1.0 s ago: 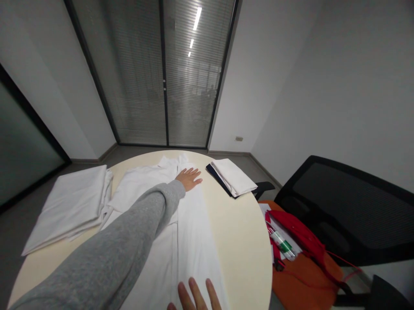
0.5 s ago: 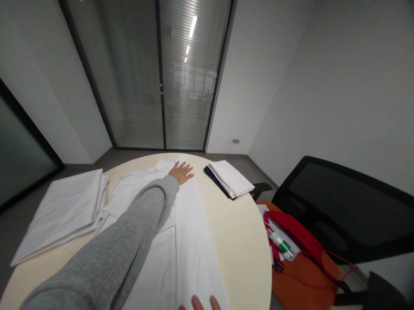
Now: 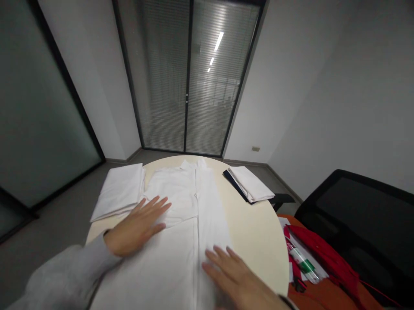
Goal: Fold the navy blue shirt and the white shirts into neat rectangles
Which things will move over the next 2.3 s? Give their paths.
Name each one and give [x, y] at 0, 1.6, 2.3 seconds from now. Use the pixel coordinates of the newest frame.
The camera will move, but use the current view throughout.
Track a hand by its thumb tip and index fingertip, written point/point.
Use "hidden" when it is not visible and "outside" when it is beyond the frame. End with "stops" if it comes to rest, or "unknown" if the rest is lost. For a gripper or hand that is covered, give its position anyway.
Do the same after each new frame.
white button-up shirt: [181, 228] [181, 228] [185, 218]
left hand: [164, 222]/[172, 204] [150, 227]/[154, 210] [173, 175]/[167, 174]
right hand: [207, 290]/[200, 262] [200, 194]/[201, 184] [201, 194]/[202, 184]

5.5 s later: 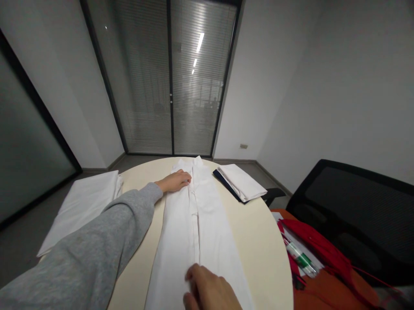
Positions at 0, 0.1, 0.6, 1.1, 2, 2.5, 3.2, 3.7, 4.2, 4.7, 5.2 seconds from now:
white button-up shirt: [193, 226] [193, 225] [194, 227] [193, 234] [193, 235] [193, 235] [193, 235] [193, 235] [193, 235] [193, 235] [184, 217]
left hand: [189, 183]/[191, 184] [190, 183]/[191, 184] [189, 183]/[192, 182] [193, 195]/[191, 183] [192, 197]/[188, 184] [199, 187]/[194, 177] [194, 220]/[196, 203] [183, 213]/[192, 196] [183, 206]/[185, 194] stops
right hand: [193, 305]/[186, 286] [200, 300]/[186, 287] [197, 288]/[189, 268] [193, 297]/[184, 284] outside unknown

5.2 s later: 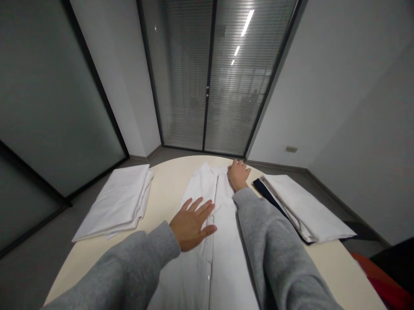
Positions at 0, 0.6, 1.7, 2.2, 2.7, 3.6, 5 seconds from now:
white button-up shirt: [211, 234] [213, 229] [214, 228] [213, 231] [214, 231] [212, 244] hidden
left hand: [216, 229]/[216, 208] [220, 171]/[218, 167] [206, 175]/[206, 172] [200, 174]/[203, 174] [206, 179]/[203, 172] [201, 169]/[205, 169] outside
right hand: [231, 166]/[234, 162] [221, 171]/[221, 166] [230, 176]/[227, 173] [235, 180]/[230, 182] unknown

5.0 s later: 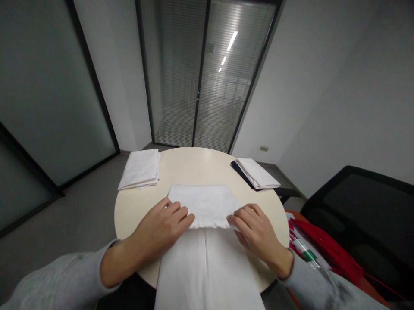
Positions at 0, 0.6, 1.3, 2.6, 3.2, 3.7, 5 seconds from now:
white button-up shirt: [206, 237] [202, 214] [203, 211] [202, 206] [202, 199] stops
left hand: [186, 220]/[189, 221] [198, 148]/[200, 139] [201, 215]/[203, 196] [203, 182]/[200, 183] [203, 167]/[205, 163] [202, 163]/[202, 164] [215, 182]/[206, 183]
right hand: [236, 221]/[228, 221] [214, 153]/[215, 141] [205, 183]/[207, 175] [201, 195]/[197, 195] [191, 204]/[194, 189] [177, 224]/[189, 200] [174, 235]/[185, 206]

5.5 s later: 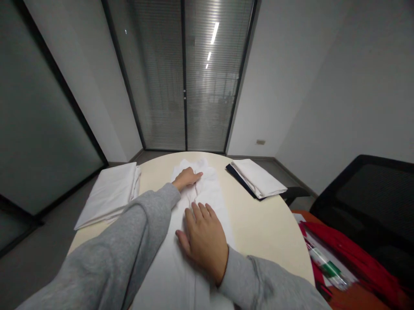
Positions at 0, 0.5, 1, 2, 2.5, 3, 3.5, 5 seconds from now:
white button-up shirt: [193, 224] [196, 218] [194, 222] [189, 232] [189, 232] [189, 232] [189, 232] [193, 253]
left hand: [203, 175]/[195, 179] [202, 171]/[200, 165] unknown
right hand: [176, 234]/[185, 214] [177, 231]/[191, 206] [177, 230]/[189, 205] [151, 289]/[153, 241] outside/[120, 305] unknown

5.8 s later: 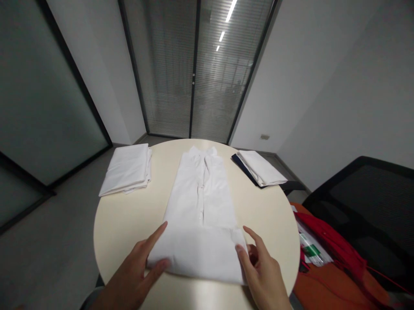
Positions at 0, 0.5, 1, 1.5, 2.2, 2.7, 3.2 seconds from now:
white button-up shirt: [201, 215] [200, 211] [200, 189] [200, 194] [198, 201] [198, 216] [199, 219]
left hand: [164, 256]/[163, 225] [181, 156]/[179, 155] [190, 156]/[192, 155] [192, 159]/[192, 157] [192, 154]/[191, 153] [185, 194]/[190, 196] [184, 195]/[191, 191]
right hand: [239, 244]/[241, 229] [222, 166]/[222, 159] [212, 156]/[212, 155] [215, 157]/[214, 158] [221, 155]/[220, 154] [217, 199]/[216, 200] [221, 198]/[214, 195]

